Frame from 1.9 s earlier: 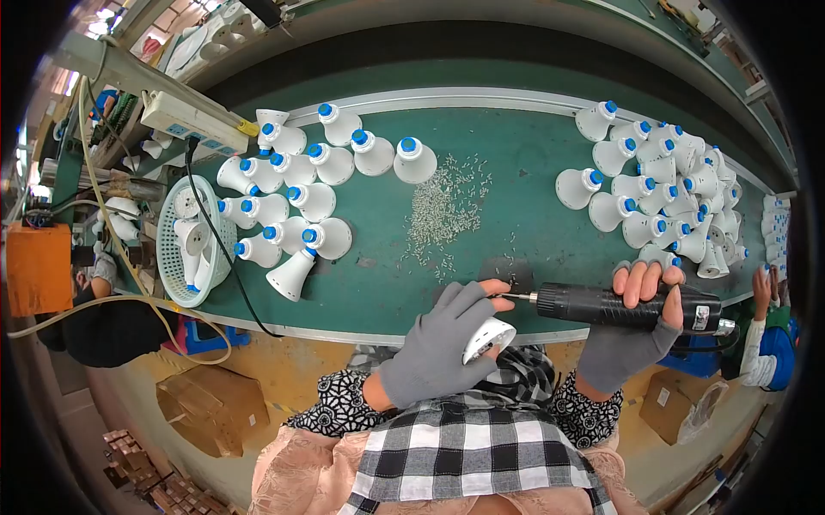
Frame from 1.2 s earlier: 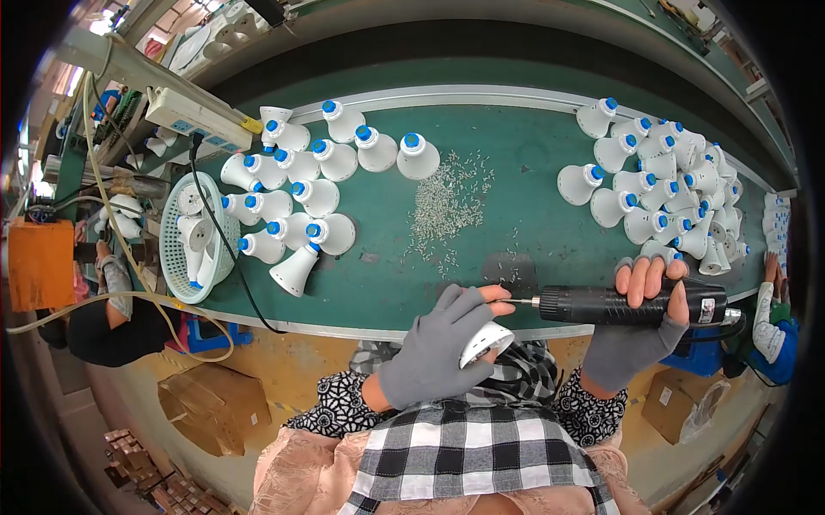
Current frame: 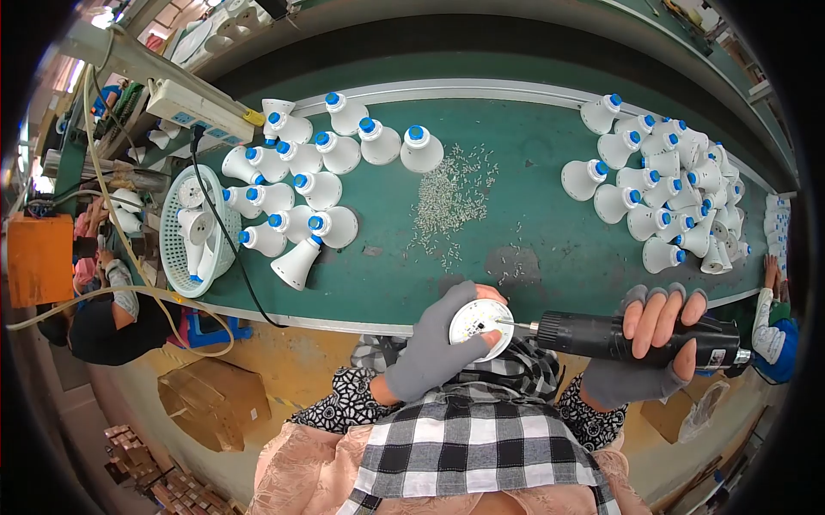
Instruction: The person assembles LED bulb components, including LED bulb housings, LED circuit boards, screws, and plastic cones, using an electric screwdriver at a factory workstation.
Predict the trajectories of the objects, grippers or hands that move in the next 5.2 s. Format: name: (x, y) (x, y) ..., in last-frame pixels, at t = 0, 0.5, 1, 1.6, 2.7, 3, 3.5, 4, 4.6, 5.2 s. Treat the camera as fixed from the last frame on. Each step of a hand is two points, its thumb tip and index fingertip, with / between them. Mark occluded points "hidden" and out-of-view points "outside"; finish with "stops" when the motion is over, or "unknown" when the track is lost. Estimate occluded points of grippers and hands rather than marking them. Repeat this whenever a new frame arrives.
black electric screwdriver: (632, 339) (624, 334) (616, 362) (609, 376) (623, 329) (651, 287) (611, 230) (632, 257) (632, 281) (637, 293)
white LED bulb housing: (481, 328) (484, 333) (485, 331) (486, 341) (498, 353) (471, 319) (475, 307) (496, 307) (502, 321) (496, 323)
left hand: (498, 336)/(500, 309) (497, 344)/(502, 313) (497, 342)/(500, 308) (501, 350)/(504, 321) (510, 364)/(515, 339) (483, 329)/(492, 295) (498, 342)/(494, 298) (508, 340)/(512, 272) (507, 344)/(520, 286) (499, 345)/(514, 288)
right hand: (695, 342)/(690, 318) (687, 339)/(683, 311) (666, 394)/(677, 355) (631, 419)/(655, 372) (612, 356)/(607, 293) (720, 281)/(701, 257) (632, 208)/(629, 205) (693, 240)/(670, 234) (699, 260)/(679, 247) (709, 299)/(687, 258)

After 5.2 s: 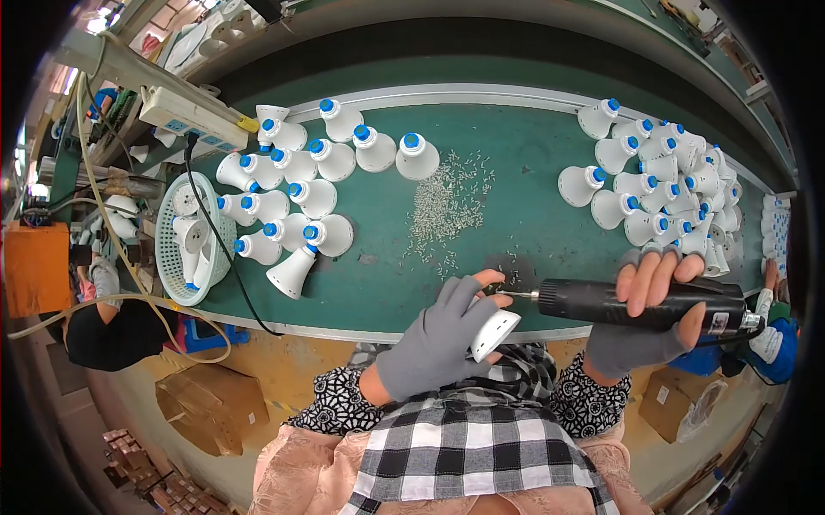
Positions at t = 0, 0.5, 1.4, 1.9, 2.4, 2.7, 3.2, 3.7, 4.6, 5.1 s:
black electric screwdriver: (634, 305) (635, 357) (622, 368) (646, 332) (601, 263) (588, 258) (598, 271) (618, 301) (625, 307) (629, 317)
white LED bulb housing: (492, 333) (475, 317) (480, 328) (462, 304) (466, 409) (460, 416) (458, 319) (483, 339) stops
left hand: (496, 354)/(510, 299) (504, 349)/(483, 291) (501, 350)/(485, 298) (479, 323)/(477, 291) (439, 431)/(479, 385) (430, 436)/(483, 402) (471, 361)/(473, 298) (492, 387)/(503, 313) (499, 385)/(504, 315) (498, 375)/(501, 309)
right hand: (707, 312)/(686, 270) (704, 384)/(695, 340) (664, 428)/(672, 359) (718, 362)/(703, 311) (626, 239)/(620, 228) (599, 233)/(598, 226) (643, 246)/(627, 239) (692, 285)/(671, 266) (697, 295)/(677, 271) (699, 316)/(679, 280)

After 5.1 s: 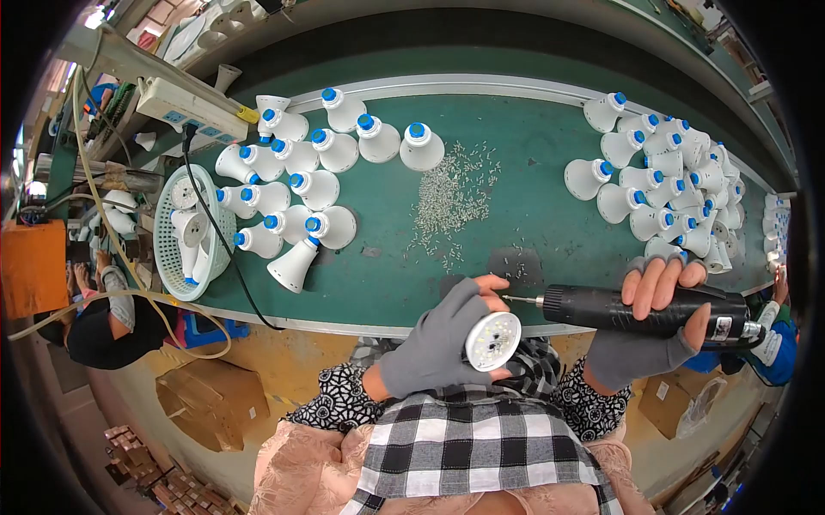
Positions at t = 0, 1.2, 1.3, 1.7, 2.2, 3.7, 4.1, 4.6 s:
black electric screwdriver: (641, 313) (627, 360) (627, 361) (627, 363) (663, 355) (620, 305) (567, 300) (564, 304)
white LED bulb housing: (491, 340) (481, 328) (482, 328) (484, 331) (489, 327) (646, 155) stops
white LED bulb housing: (420, 147) (420, 147) (420, 147) (420, 147) (420, 147) (426, 138) (515, 302) (496, 318)
left hand: (505, 371)/(510, 303) (505, 351)/(487, 295) (504, 350)/(488, 296) (504, 354)/(492, 301) (518, 358)/(501, 302) (411, 154)/(412, 126) (518, 350)/(509, 259) (511, 358)/(504, 277)
right hand: (709, 313)/(690, 276) (686, 408)/(687, 345) (686, 408)/(685, 343) (667, 421)/(668, 347) (672, 395)/(671, 329) (643, 280)/(630, 278) (550, 292)/(550, 255) (524, 304)/(535, 279)

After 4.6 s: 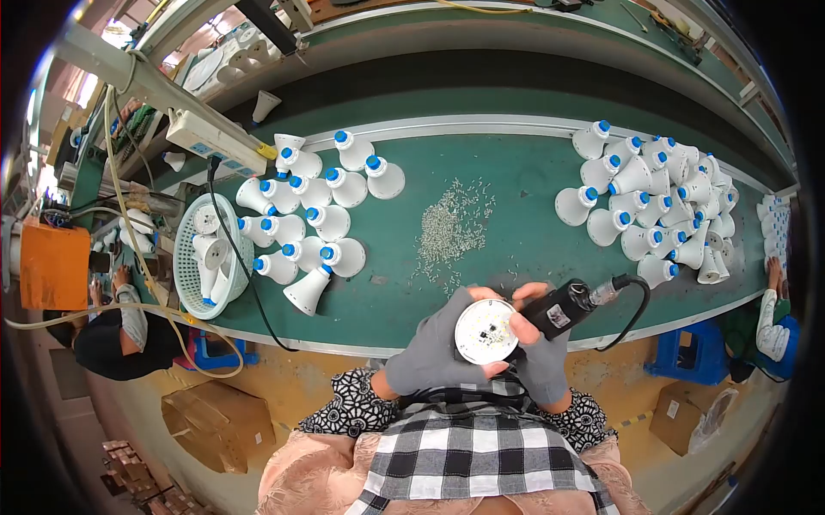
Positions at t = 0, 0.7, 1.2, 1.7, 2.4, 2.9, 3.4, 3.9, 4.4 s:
black electric screwdriver: (548, 317) (607, 284) (613, 281) (619, 307) (625, 313) (630, 312) (627, 342) (624, 335) (626, 342)
white LED bulb housing: (487, 331) (478, 327) (480, 322) (501, 346) (502, 355) (501, 361) (494, 351) (492, 356) (495, 359)
left hand: (502, 367)/(494, 295) (501, 357)/(487, 305) (503, 354)/(493, 299) (517, 383)/(522, 319) (516, 381)/(523, 321) (513, 391)/(523, 331) (511, 378)/(506, 323) stops
right hand: (511, 318)/(521, 296) (632, 265)/(630, 259) (652, 262)/(639, 256) (676, 283)/(662, 274) (682, 290)/(669, 279) (686, 304)/(673, 282) (690, 341)/(678, 316) (693, 317)/(679, 298) (694, 329)/(680, 308)

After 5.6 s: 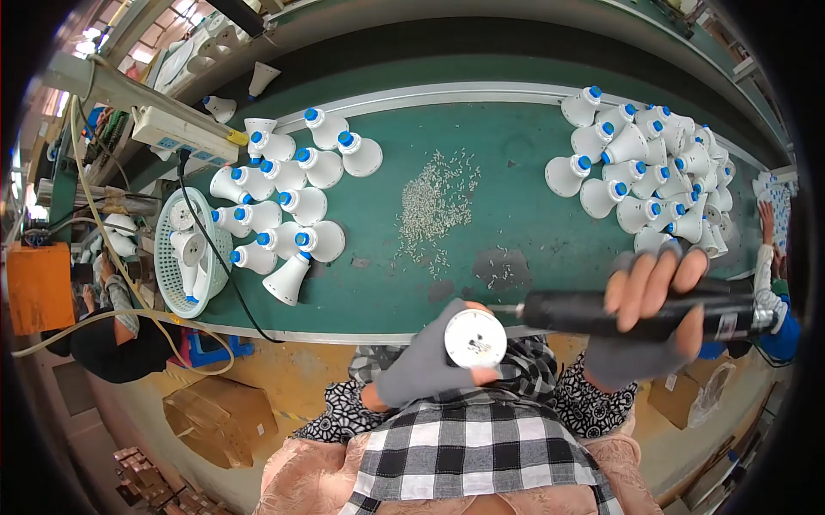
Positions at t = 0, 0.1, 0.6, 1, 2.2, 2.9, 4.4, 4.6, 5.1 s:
black electric screwdriver: (634, 314) (635, 275) (595, 236) (599, 237) (608, 272) (565, 245) (599, 276) (604, 286) (621, 324)
white LED bulb housing: (474, 339) (471, 342) (441, 370) (445, 324) (468, 336) (425, 309) (465, 341) (466, 349) (444, 317)
left hand: (497, 375)/(492, 316) (466, 365)/(477, 309) (438, 407)/(473, 356) (468, 365)/(464, 300) (487, 367)/(483, 307) (455, 339)/(434, 282) (477, 369)/(484, 311) (477, 381)/(486, 322) (478, 345)/(450, 285)
right hand: (701, 316)/(684, 280) (692, 257)/(678, 240) (611, 209)/(609, 208) (631, 209)/(621, 209) (665, 235)/(648, 232) (588, 216)/(580, 218) (656, 248)/(641, 237) (662, 289)/(643, 255) (691, 318)/(678, 293)

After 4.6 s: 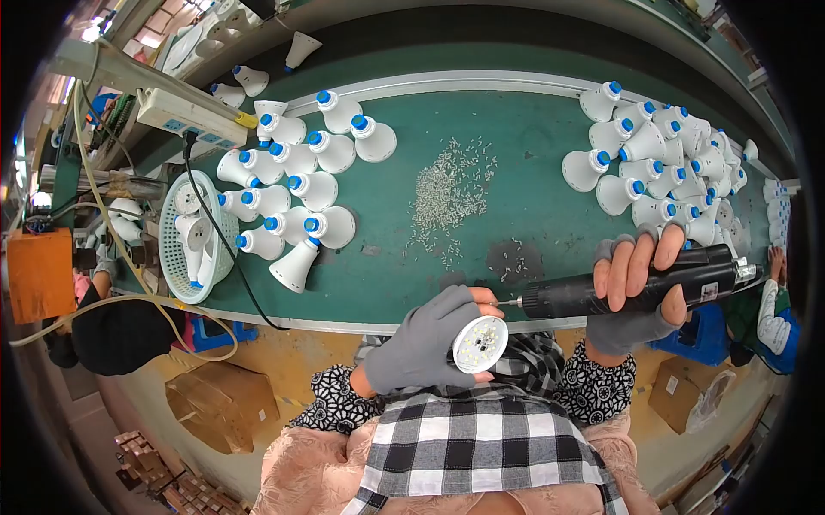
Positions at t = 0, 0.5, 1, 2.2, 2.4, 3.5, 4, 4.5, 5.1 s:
black electric screwdriver: (625, 287) (639, 327) (614, 355) (615, 351) (634, 295) (604, 273) (607, 280) stops
white LED bulb housing: (478, 344) (457, 310) (457, 309) (469, 311) (432, 290) (472, 334) stops
left hand: (488, 377)/(501, 317) (492, 340)/(465, 278) (487, 332)/(458, 274) (491, 333)/(472, 279) (464, 314)/(431, 266) (488, 365)/(490, 307) (486, 368)/(489, 307) (488, 372)/(493, 310) (486, 365)/(492, 308)
right hand: (682, 294)/(665, 257) (708, 326)/(697, 298) (666, 391)/(667, 339) (623, 391)/(635, 335) (670, 300)/(672, 266) (658, 243)/(642, 236) (664, 250)/(649, 240) stops

